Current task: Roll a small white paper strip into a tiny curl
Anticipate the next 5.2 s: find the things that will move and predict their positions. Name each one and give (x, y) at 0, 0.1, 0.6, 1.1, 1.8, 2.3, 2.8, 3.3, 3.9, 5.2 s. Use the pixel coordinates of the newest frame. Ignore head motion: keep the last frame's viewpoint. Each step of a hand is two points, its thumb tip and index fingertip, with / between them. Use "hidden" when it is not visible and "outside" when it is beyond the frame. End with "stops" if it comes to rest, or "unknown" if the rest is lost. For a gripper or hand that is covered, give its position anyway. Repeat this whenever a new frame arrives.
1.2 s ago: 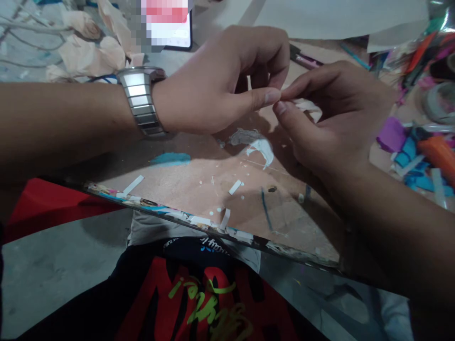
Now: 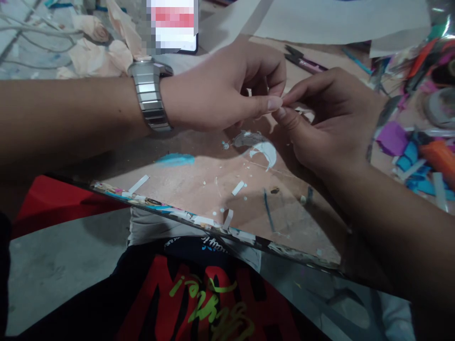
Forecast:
left hand: (268, 107)/(270, 104) (269, 106)/(270, 105) (266, 111)/(271, 114) (274, 108)/(269, 111) (277, 110)/(266, 124) (280, 109)/(257, 126) (281, 108)/(269, 125) (265, 111)/(265, 122) (279, 103)/(271, 117) (279, 106)/(270, 120)
right hand: (262, 121)/(276, 103) (265, 119)/(277, 104) (268, 116)/(274, 110) (271, 116)/(279, 108) (267, 121)/(284, 108) (270, 118)/(272, 104) (270, 120)/(274, 110) (267, 119)/(273, 107) (275, 110)/(278, 105) (274, 116)/(285, 106)

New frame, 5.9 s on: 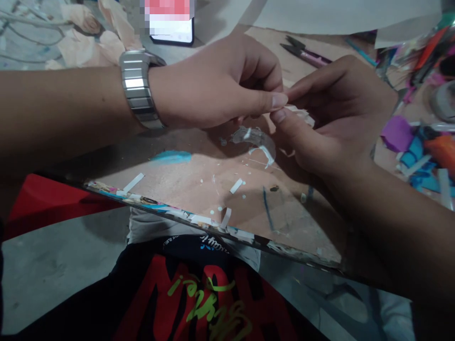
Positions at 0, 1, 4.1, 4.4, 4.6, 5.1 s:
small off-white paper strip: (299, 115) (282, 133) hidden (275, 138) stops
left hand: (273, 102)/(267, 113) (256, 128)/(241, 127) unknown
right hand: (271, 112)/(278, 106) (258, 131)/(269, 125) unknown

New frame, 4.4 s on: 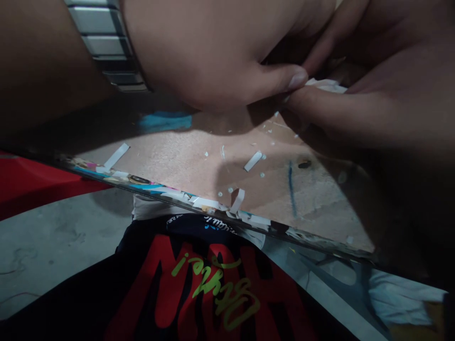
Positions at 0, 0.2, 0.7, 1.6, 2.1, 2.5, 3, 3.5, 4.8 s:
left hand: (363, 11)/(306, 53) (378, 2)/(318, 42) (295, 82)/(263, 77) (293, 81)/(259, 78) (300, 74)/(258, 79) (305, 73)/(294, 63) (294, 75)/(264, 75) (303, 73)/(258, 77) (299, 76)/(255, 78)
right hand: (288, 88)/(300, 77) (292, 87)/(308, 73) (294, 90)/(310, 74) (286, 92)/(305, 78) (288, 93)/(301, 78) unknown

